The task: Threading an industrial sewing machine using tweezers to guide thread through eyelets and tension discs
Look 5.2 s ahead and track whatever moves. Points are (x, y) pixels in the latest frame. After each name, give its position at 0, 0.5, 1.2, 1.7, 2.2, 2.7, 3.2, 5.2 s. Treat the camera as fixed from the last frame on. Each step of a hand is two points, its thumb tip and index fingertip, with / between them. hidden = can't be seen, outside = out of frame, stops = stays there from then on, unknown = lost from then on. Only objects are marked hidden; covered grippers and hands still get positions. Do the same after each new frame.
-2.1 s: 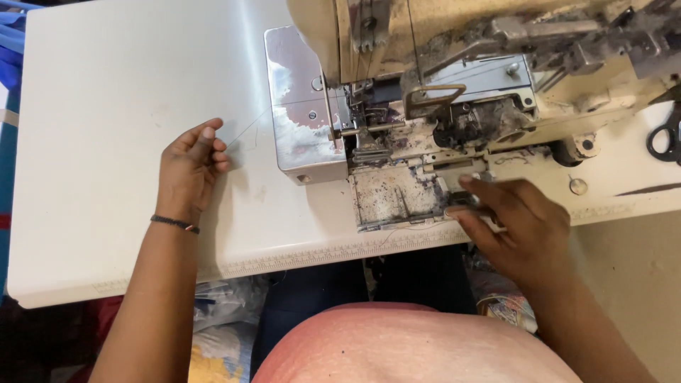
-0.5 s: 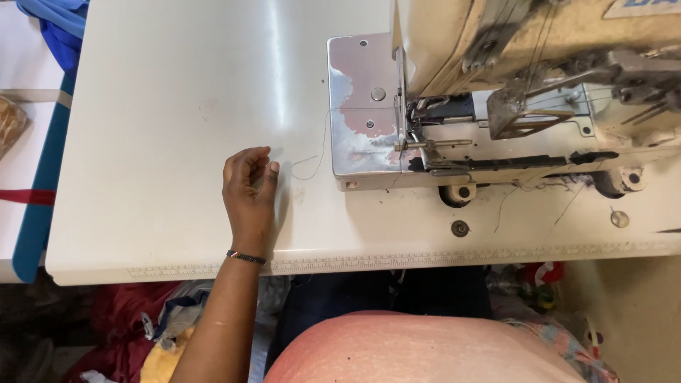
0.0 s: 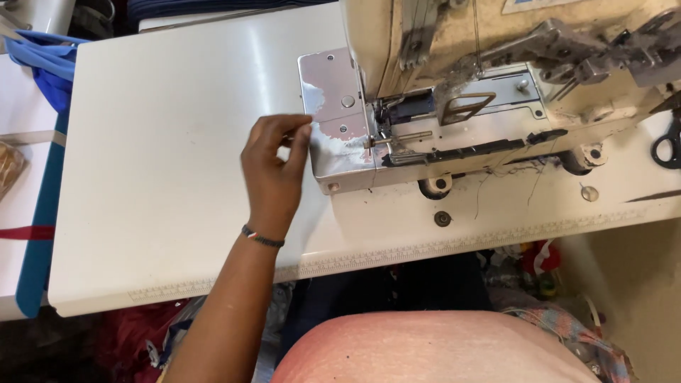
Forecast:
metal tweezers: hidden (662, 268) (535, 191) (413, 117) (432, 124) (453, 132) (476, 141) hidden
long dark tangled thread: hidden (367, 190) (368, 229) (368, 228) (375, 222) (411, 226) (419, 229) (390, 221)
left hand: (306, 127)/(306, 121) (378, 118)/(366, 121) (350, 280)/(352, 281) (354, 277)/(350, 279) (378, 267)/(373, 265) (411, 234)/(410, 234) (412, 236)/(410, 235) (393, 257)/(405, 258)

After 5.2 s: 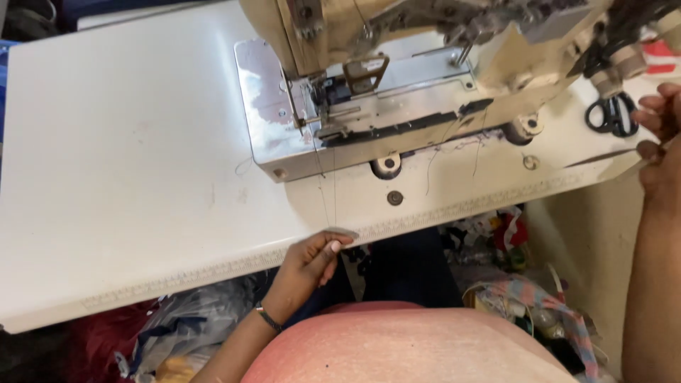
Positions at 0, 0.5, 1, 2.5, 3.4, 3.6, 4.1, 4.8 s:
long dark tangled thread: (333, 207) (354, 189) (358, 204) (336, 217) (344, 221) (368, 216) (365, 225) (355, 224)
left hand: (337, 242)/(352, 243) (357, 229)/(370, 231) (370, 247)/(377, 248) (330, 286)/(334, 291) (344, 263)/(352, 263) (320, 183)/(326, 168) (337, 223)/(345, 229) (336, 274)/(337, 276)

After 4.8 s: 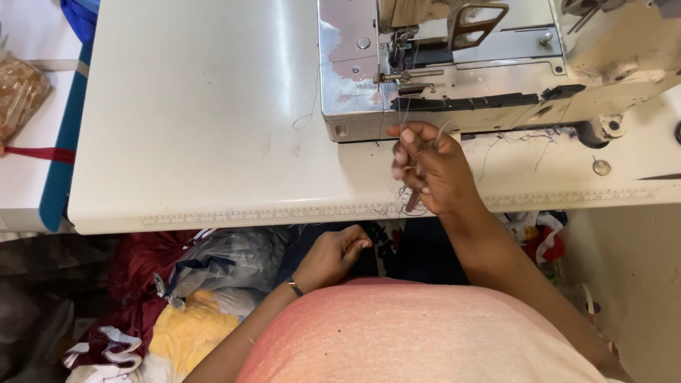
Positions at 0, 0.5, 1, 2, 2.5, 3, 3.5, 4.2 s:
metal tweezers: (428, 165) (412, 248) hidden hidden hidden hidden hidden hidden
black-handled scissors: (678, 132) (678, 132) (678, 132) (609, 274) (470, 221) (485, 220) (524, 227) outside
long dark tangled thread: (399, 197) (428, 190) (430, 194) (428, 190) (431, 188) (430, 188) (423, 193) (424, 191)
left hand: (368, 243)/(368, 245) (395, 141)/(399, 130) (381, 197)/(390, 200) (405, 192)/(404, 186) (387, 173)/(392, 167) (386, 168)/(386, 166) (390, 170)/(392, 165) (378, 195)/(382, 195)
right hand: (406, 135)/(394, 127) (405, 240)/(396, 230) outside (581, 277)/(601, 276) (485, 265)/(523, 252) (513, 269)/(548, 254) (574, 274)/(562, 251) outside

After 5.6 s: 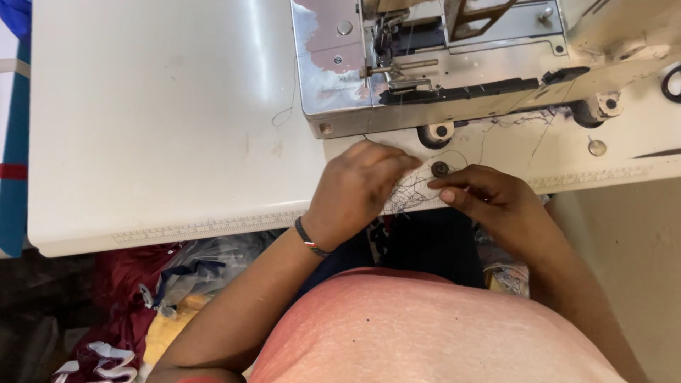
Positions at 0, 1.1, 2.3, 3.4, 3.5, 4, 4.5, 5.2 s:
metal tweezers: hidden (425, 168) (410, 58) (411, 58) (412, 58) (412, 57) (410, 56) (409, 50)
left hand: (409, 168)/(415, 164) (407, 176)/(414, 173) (234, 164)/(216, 147) (244, 163)/(242, 158) (244, 163)/(243, 160) (247, 164)/(246, 160) (246, 163)/(248, 160) (249, 164)/(251, 163)
right hand: (441, 192)/(435, 187) (427, 173)/(423, 167) (412, 66)/(416, 65) (415, 62)/(419, 61) (418, 65)/(419, 63) (419, 66)/(418, 62) (415, 62)/(418, 61) (405, 50)/(411, 55)

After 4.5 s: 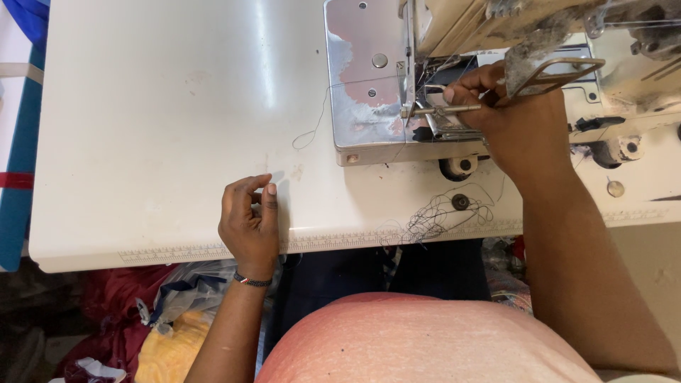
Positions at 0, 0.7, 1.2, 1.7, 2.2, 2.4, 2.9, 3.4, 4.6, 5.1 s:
metal tweezers: (447, 89) (447, 84) (482, 78) (519, 72) (558, 65) (460, 146) (457, 157) (439, 141) (494, 103) (448, 91)
left hand: (268, 185)/(269, 180) (271, 185)/(273, 183) (271, 184)/(274, 182) (273, 185)/(274, 182) (291, 175)/(291, 161) (420, 147)/(399, 92) (412, 154)/(421, 133) (421, 192)/(419, 178) (393, 101)/(383, 114) (401, 108)/(396, 107)
right hand: (452, 96)/(455, 95) (444, 84)/(449, 88) (449, 80)/(472, 73) (532, 53)/(549, 52) (553, 91)/(544, 80) (470, 155)/(453, 143) (422, 156)/(428, 139) (406, 133)/(422, 162) (508, 116)/(499, 117) (465, 102)/(457, 94)

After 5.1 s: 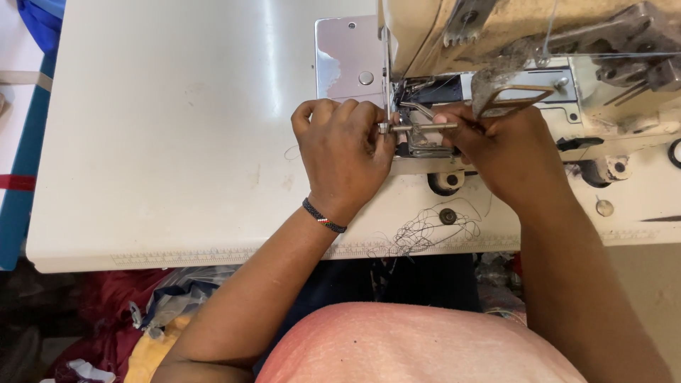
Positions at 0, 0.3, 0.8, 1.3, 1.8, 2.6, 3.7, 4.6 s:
left hand: (382, 128)/(377, 127) (382, 127)/(376, 130) (369, 132)/(368, 106) (343, 145)/(350, 119) (338, 145)/(347, 119) (317, 148)/(299, 133) (319, 162)/(310, 132) (320, 160)/(308, 133)
right hand: (444, 124)/(438, 116) (438, 125)/(431, 115) (442, 123)/(433, 108) (431, 115)/(430, 108) (431, 114)/(431, 107) (430, 116)/(429, 107) (444, 107)/(441, 104) (433, 106)/(437, 109)

